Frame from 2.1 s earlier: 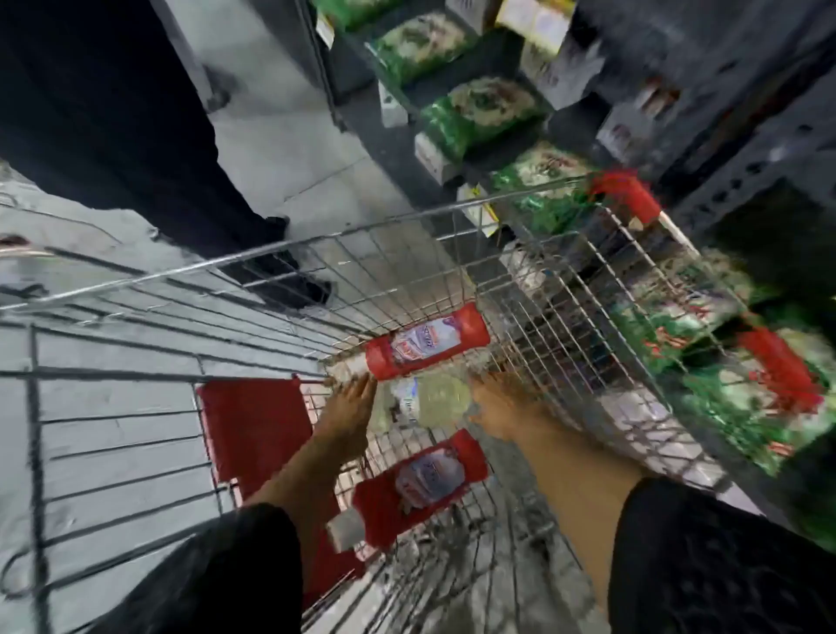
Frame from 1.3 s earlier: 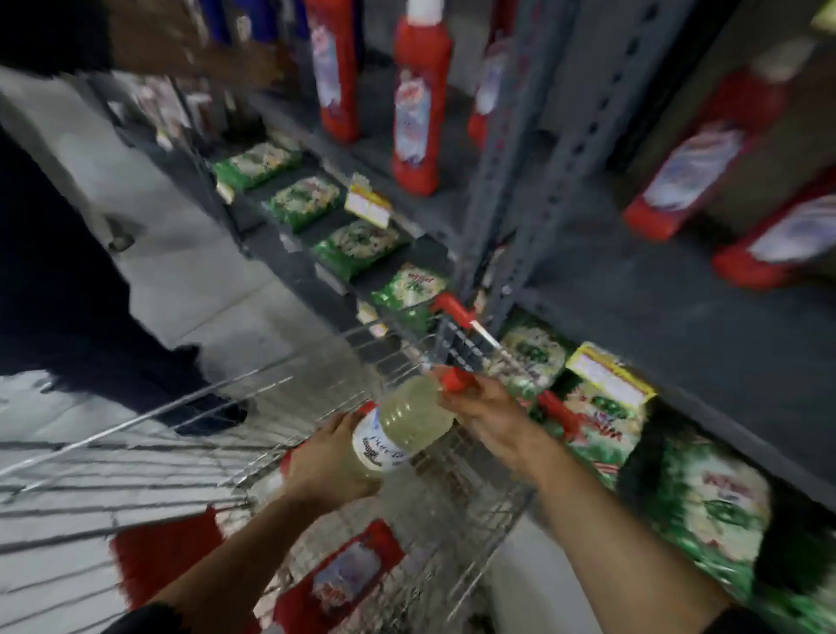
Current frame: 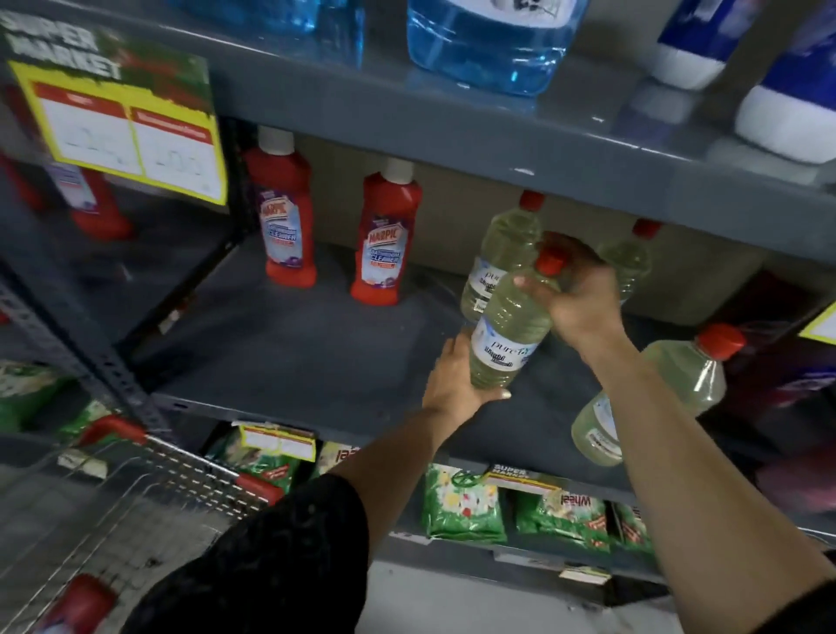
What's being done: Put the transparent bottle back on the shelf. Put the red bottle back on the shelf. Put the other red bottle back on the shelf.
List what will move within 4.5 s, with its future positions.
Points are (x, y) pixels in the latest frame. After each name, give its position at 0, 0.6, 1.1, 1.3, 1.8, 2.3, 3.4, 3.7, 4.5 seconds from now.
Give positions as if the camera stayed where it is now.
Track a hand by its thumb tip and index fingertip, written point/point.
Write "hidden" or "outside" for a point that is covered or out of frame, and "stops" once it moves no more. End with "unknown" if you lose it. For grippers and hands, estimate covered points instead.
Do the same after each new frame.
red Harpic bottle with white cap: outside outside outside outside outside outside (210, 272) stops
red Harpic bottle with white cap: (76, 608) (76, 608) (76, 608) (76, 608) (76, 608) (76, 608) (76, 608) (76, 608) outside
left hand: (512, 395)/(471, 336) (42, 614)/(59, 598) outside outside outside outside (201, 232)/(182, 203) (95, 417)/(117, 385) outside
right hand: (509, 280)/(531, 247) (192, 483)/(181, 471) outside/(58, 610) outside/(43, 607) outside (122, 560)/(126, 510) (233, 338)/(266, 293) (258, 399)/(256, 366) outside

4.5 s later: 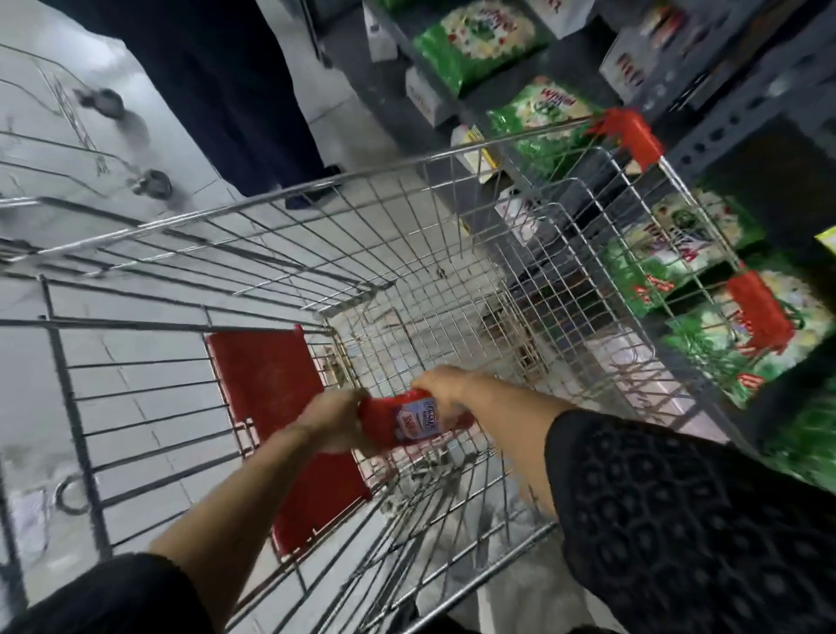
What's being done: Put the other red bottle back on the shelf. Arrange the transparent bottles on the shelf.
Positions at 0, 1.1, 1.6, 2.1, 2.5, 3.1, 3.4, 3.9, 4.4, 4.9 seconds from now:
red Harpic bottle with white cap: (408, 418) hidden outside outside outside outside outside stops
right hand: (436, 430)/(425, 411) outside outside outside outside outside outside outside outside outside

